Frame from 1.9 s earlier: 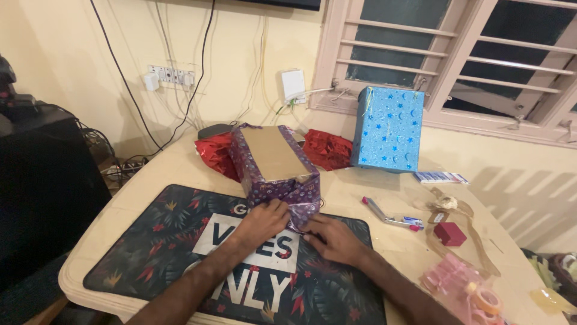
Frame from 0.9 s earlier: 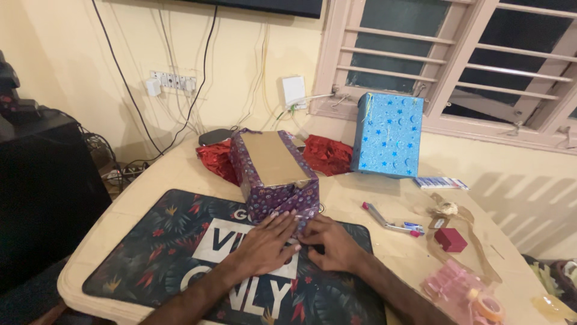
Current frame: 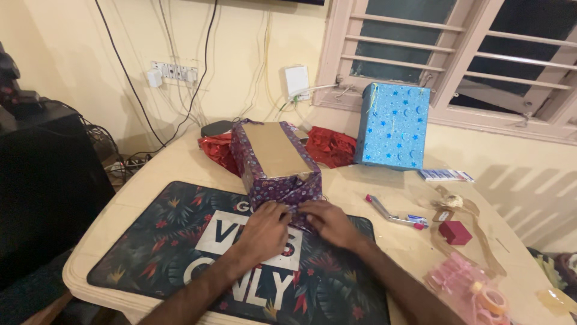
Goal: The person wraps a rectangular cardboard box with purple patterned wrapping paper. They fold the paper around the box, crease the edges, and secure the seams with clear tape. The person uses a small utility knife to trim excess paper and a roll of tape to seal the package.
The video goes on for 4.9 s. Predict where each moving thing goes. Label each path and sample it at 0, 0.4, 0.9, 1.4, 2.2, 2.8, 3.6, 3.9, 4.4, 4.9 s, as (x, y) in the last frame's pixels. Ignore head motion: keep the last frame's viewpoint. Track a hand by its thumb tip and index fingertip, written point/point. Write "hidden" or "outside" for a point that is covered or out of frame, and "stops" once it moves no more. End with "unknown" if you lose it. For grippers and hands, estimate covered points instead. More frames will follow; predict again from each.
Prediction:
cardboard box in purple patterned wrapping paper: (276, 166) (276, 166) (275, 169) (276, 171) (279, 173) (274, 174) (270, 175) (270, 176) (271, 173) (266, 173)
left hand: (285, 230)/(288, 214) (285, 228)/(285, 199) (283, 215)/(267, 199) (301, 208)/(301, 199) (309, 215)/(310, 215) (292, 227)/(288, 221) (299, 236)/(286, 224) (297, 230)/(282, 222) (283, 223)/(272, 214) (260, 217)/(247, 209)
right hand: (310, 216)/(302, 207) (320, 211)/(319, 204) (314, 213)/(321, 197) (317, 216)/(321, 199) (322, 216)/(318, 198) (307, 212)/(315, 203) (314, 200)/(307, 193) (317, 205)/(310, 203) (300, 207)/(295, 198) (286, 199)/(286, 188)

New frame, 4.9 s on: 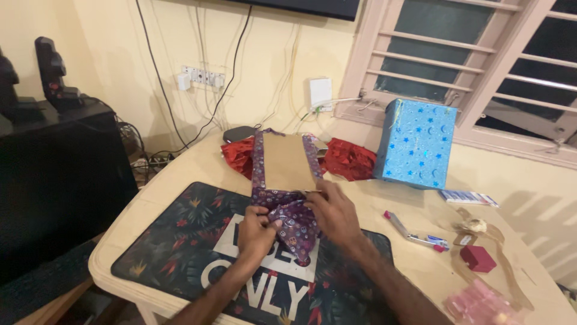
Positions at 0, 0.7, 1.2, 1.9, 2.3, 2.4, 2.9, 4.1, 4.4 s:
cardboard box in purple patterned wrapping paper: (288, 179) (288, 179) (300, 182) (338, 188) (337, 187) (334, 185) stops
left hand: (278, 222)/(266, 213) (270, 216)/(279, 190) (288, 222)/(294, 186) (321, 217)/(325, 186) (318, 218)/(320, 185) (314, 217)/(318, 184) (310, 216)/(316, 183) (307, 209)/(317, 181) (306, 213)/(319, 185)
right hand: (307, 206)/(308, 195) (304, 204)/(310, 187) (319, 211)/(323, 192) (342, 224)/(370, 186) (338, 227)/(382, 187) (341, 226)/(358, 200) (329, 255)/(327, 227) (337, 257)/(330, 244) (344, 225)/(341, 215)

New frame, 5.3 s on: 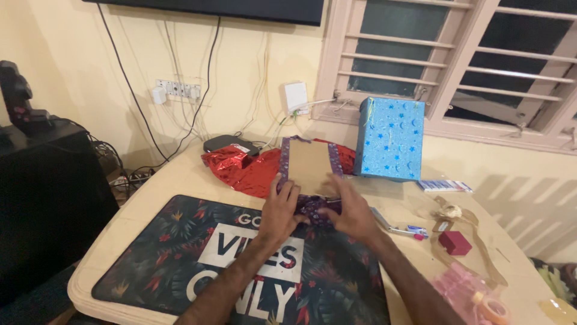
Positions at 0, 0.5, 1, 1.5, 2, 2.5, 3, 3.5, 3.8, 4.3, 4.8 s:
cardboard box in purple patterned wrapping paper: (309, 182) (311, 180) (311, 179) (312, 181) (310, 180) (310, 180) (310, 181) (311, 181) (306, 177) (302, 171) (314, 168)
left hand: (307, 222)/(298, 187) (315, 218)/(301, 189) (316, 205)/(312, 190) (310, 197)/(316, 193) (314, 194)/(316, 195) (317, 198)/(315, 194) (314, 199)/(319, 195) (311, 202)/(320, 192) (304, 194)/(309, 187) (299, 186)/(305, 179) (297, 182)/(299, 175)
right hand: (322, 214)/(329, 179) (325, 216)/(342, 187) (324, 214)/(342, 183) (330, 204)/(329, 193) (328, 205)/(331, 182) (339, 201)/(342, 193) (347, 203)/(348, 190) (371, 224)/(379, 211) (335, 223)/(345, 212) (329, 207)/(347, 203) (339, 198)/(353, 188)

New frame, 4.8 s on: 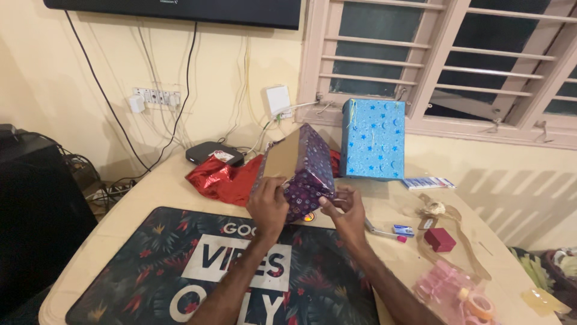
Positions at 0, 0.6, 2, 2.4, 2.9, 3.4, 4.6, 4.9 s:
cardboard box in purple patterned wrapping paper: (297, 172) (301, 174) (296, 171) (296, 174) (291, 177) (294, 180) stops
pink and silver stapler: (379, 231) (379, 231) (366, 226) (323, 191) (281, 200) (299, 197) (317, 194) (315, 196)
left hand: (280, 187)/(282, 180) (281, 188)/(281, 182) (269, 186)/(271, 172) (275, 193)/(280, 176) (280, 198)/(289, 182) (285, 201)/(295, 183) (293, 202)/(302, 188) (292, 202)/(300, 188)
right hand: (323, 201)/(337, 191) (318, 193)/(329, 178) (357, 225)/(359, 218) (331, 188)/(331, 180) (318, 196)/(314, 179) (320, 199)/(324, 183) (325, 192)/(333, 189) (323, 197)/(334, 190)

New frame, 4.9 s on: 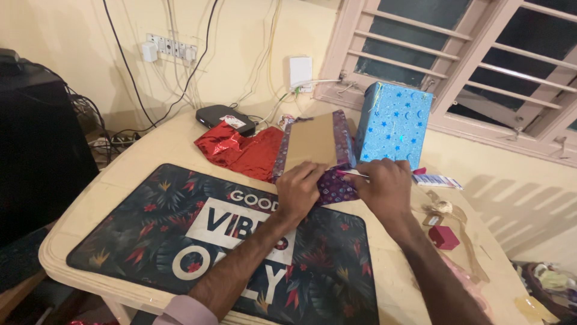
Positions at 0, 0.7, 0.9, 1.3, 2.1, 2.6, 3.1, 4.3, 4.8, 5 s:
pink and silver stapler: (379, 174) (380, 181) (366, 187) (354, 186) (364, 199) (369, 221) (366, 217) (352, 213) (352, 213) (321, 220)
left hand: (312, 177)/(324, 165) (313, 176)/(325, 165) (312, 176)/(324, 165) (313, 175)/(324, 165) (317, 184)/(326, 173) (347, 199)/(345, 182) (354, 208)/(355, 194) (350, 200)/(348, 192) (346, 208)/(339, 200) (343, 209)/(337, 199)
right hand: (346, 177)/(357, 172) (351, 184)/(358, 179) (353, 198)/(357, 173) (351, 186)/(350, 173) (350, 210)/(354, 200) (370, 194)/(355, 184) (364, 199)/(359, 201) (351, 202)/(351, 185) (350, 199)/(342, 197) (351, 203)/(343, 200)

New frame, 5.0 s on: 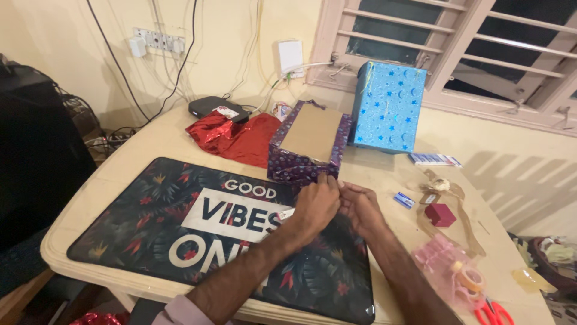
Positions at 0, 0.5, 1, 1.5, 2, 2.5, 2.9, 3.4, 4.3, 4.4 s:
pink and silver stapler: (311, 205) (335, 204) stops
small blue and white staple box: (404, 200) (404, 200) (397, 180) (335, 193) (335, 184) (335, 181) (335, 187) (342, 194) (336, 195) (335, 198)
left hand: (335, 194)/(328, 184) (323, 208)/(327, 198) (336, 197)/(332, 195) (330, 185)/(334, 192) (327, 181)/(334, 180) (333, 183)/(337, 182) (337, 196)/(339, 186) (336, 200)/(339, 183) (334, 199)/(335, 183) (337, 202)/(340, 189)
right hand: (344, 187)/(336, 185) (360, 198)/(365, 195) (397, 185)/(393, 172) (349, 199)/(337, 171) (338, 199)/(338, 170) (343, 197)/(339, 166) (350, 201)/(341, 176) (352, 194)/(347, 185) (350, 200)/(347, 187) (350, 199)/(348, 191)

